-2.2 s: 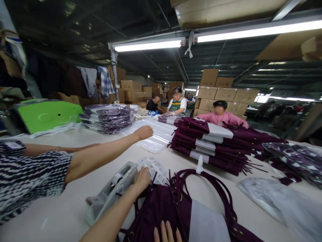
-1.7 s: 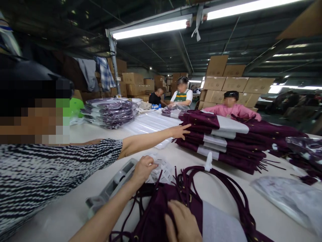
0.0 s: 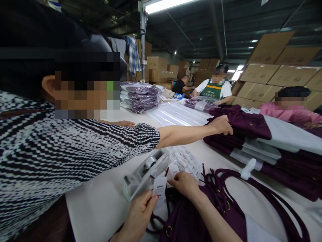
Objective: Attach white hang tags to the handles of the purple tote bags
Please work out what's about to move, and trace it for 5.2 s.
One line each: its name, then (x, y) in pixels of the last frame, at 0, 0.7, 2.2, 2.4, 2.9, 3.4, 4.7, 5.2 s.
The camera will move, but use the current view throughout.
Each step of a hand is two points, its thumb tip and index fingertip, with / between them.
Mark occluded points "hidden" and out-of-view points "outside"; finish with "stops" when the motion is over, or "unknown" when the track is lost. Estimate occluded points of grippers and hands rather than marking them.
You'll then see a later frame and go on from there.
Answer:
rectangular white hang tag: (159, 188) (155, 198) hidden hidden hidden hidden hidden hidden
left hand: (157, 196)/(153, 207) (153, 205)/(152, 215) unknown

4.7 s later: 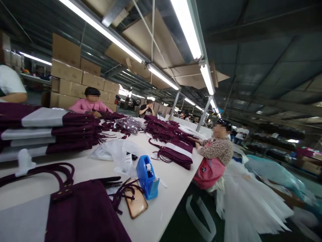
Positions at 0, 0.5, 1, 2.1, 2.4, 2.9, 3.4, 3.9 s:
rectangular white hang tag: hidden hidden outside outside outside outside (44, 225) outside

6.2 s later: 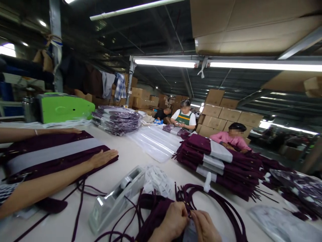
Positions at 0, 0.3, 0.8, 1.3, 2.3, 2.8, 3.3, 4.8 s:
rectangular white hang tag: (190, 231) outside outside outside outside (190, 240) outside (188, 237)
left hand: (186, 221)/(187, 220) (185, 217)/(187, 221) (186, 219)/(187, 226) (186, 219)/(186, 226) (186, 220)/(189, 228) (184, 221)/(189, 229) (185, 221)/(187, 230) unknown

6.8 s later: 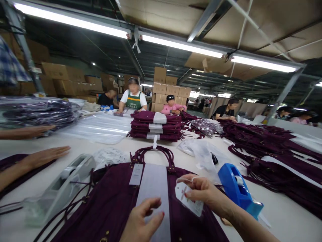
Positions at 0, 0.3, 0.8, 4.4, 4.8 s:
rounded white barcode tag with string: (189, 199) (175, 223) (183, 220) hidden hidden
right hand: (186, 195)/(179, 183) (174, 222)/(165, 197) (196, 221)/(191, 225) unknown

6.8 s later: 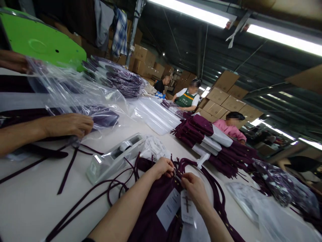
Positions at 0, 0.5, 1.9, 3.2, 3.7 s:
rounded white barcode tag with string: (187, 206) (183, 202) (180, 193) (174, 189) (175, 187)
left hand: (173, 171)/(174, 169) (170, 165)/(171, 163) (175, 166)/(174, 167) (182, 214)/(179, 188) (170, 184)/(170, 187)
right hand: (182, 178)/(180, 178) (175, 170)/(172, 170) (177, 190)/(182, 182) (172, 183)/(175, 187) (177, 183)/(175, 188)

